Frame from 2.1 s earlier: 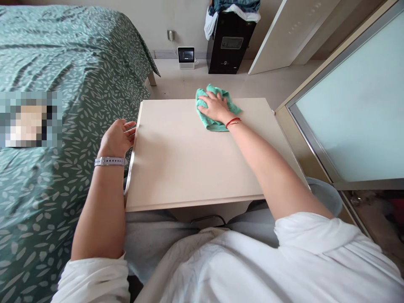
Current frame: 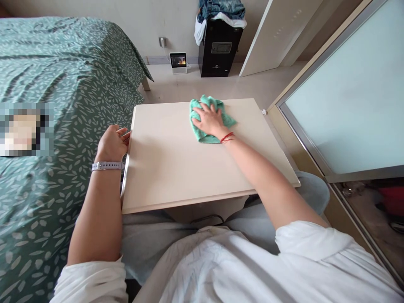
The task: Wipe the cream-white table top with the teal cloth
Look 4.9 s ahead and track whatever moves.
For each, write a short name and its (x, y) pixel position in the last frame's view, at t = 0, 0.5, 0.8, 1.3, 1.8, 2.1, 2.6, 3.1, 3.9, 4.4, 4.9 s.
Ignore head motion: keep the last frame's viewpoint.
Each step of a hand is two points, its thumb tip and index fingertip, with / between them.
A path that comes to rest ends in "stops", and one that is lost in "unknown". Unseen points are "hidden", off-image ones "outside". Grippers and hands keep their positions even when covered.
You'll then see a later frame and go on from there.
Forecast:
teal cloth: (210, 119) (254, 125) (247, 130) (180, 137) (150, 156) (160, 147) (236, 121) (263, 141) (162, 149) (152, 178) (194, 134)
right hand: (194, 120)/(192, 110) (240, 117)/(241, 115) (230, 122)/(233, 120) (160, 139)/(160, 129) (132, 170)/(124, 162) (144, 156)/(134, 143) (222, 115)/(221, 109) (253, 130)/(254, 125) (141, 153)/(140, 142) (136, 191)/(123, 181) (178, 136)/(174, 124)

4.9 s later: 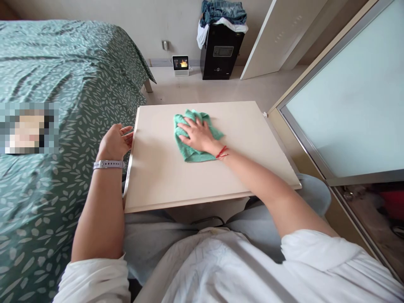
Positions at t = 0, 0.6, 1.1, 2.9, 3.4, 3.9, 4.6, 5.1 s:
teal cloth: (196, 135) (268, 142) (230, 144) (270, 145) (244, 156) (168, 167) (205, 162) (287, 169)
right hand: (180, 137)/(176, 125) (261, 130)/(265, 126) (215, 137)/(219, 127) (261, 134)/(263, 128) (227, 144)/(235, 136) (145, 169)/(149, 151) (187, 167)/(181, 152) (279, 157)/(284, 150)

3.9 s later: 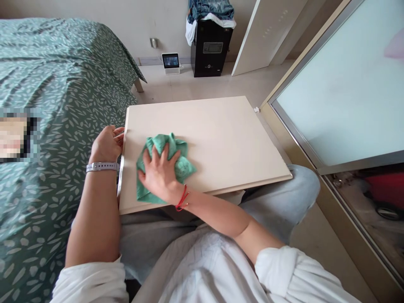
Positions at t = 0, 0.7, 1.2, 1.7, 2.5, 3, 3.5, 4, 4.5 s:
teal cloth: (163, 167) (199, 159) (278, 161) (208, 175) (150, 138) (192, 110) (242, 113) (180, 121) (143, 142)
right hand: (139, 170)/(142, 152) (181, 165)/(175, 151) (271, 150)/(275, 143) (186, 182)/(182, 165) (134, 143)/(126, 135) (178, 109)/(176, 103) (234, 105)/(237, 104) (165, 119)/(168, 114) (123, 149)/(121, 138)

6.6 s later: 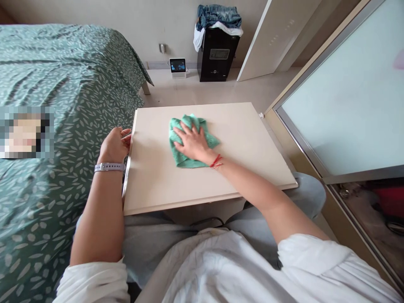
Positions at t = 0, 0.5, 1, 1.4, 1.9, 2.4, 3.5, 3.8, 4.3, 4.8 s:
teal cloth: (191, 141) (265, 143) (211, 146) (151, 171) (220, 144) (269, 156) (163, 170) (221, 153) (273, 162) (188, 170)
right hand: (175, 143)/(172, 129) (255, 134)/(258, 126) (195, 143)/(197, 130) (129, 179)/(128, 159) (204, 145)/(201, 131) (254, 144)/(259, 136) (147, 175)/(140, 160) (204, 151)/(201, 138) (261, 150)/(265, 142) (170, 170)/(172, 152)

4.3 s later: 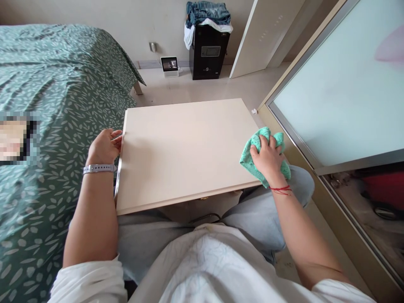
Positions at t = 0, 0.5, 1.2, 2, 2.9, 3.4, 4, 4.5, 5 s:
teal cloth: (264, 156) (182, 168) (175, 178) (260, 145) (211, 111) (146, 126) (158, 130) (243, 117) (222, 124)
right hand: (253, 145)/(257, 137) (163, 169)/(165, 151) (156, 189)/(151, 169) (247, 138)/(248, 128) (196, 110)/(198, 103) (128, 131)/(127, 120) (146, 135)/(139, 124) (231, 108)/(233, 106) (208, 119)/(212, 112)

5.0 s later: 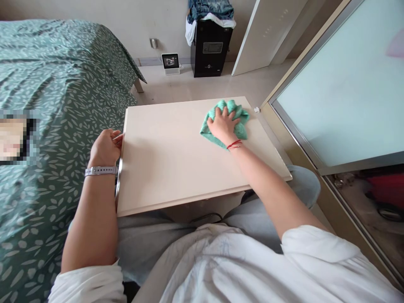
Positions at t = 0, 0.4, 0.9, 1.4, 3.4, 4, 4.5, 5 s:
teal cloth: (225, 123) (164, 131) (145, 145) (205, 126) (146, 154) (243, 127) (257, 138) (190, 146)
right hand: (210, 118)/(214, 111) (147, 136)/(147, 122) (132, 156)/(121, 145) (190, 129)/(187, 117) (131, 163)/(123, 150) (229, 124)/(227, 114) (244, 130)/(248, 123) (173, 145)/(174, 131)

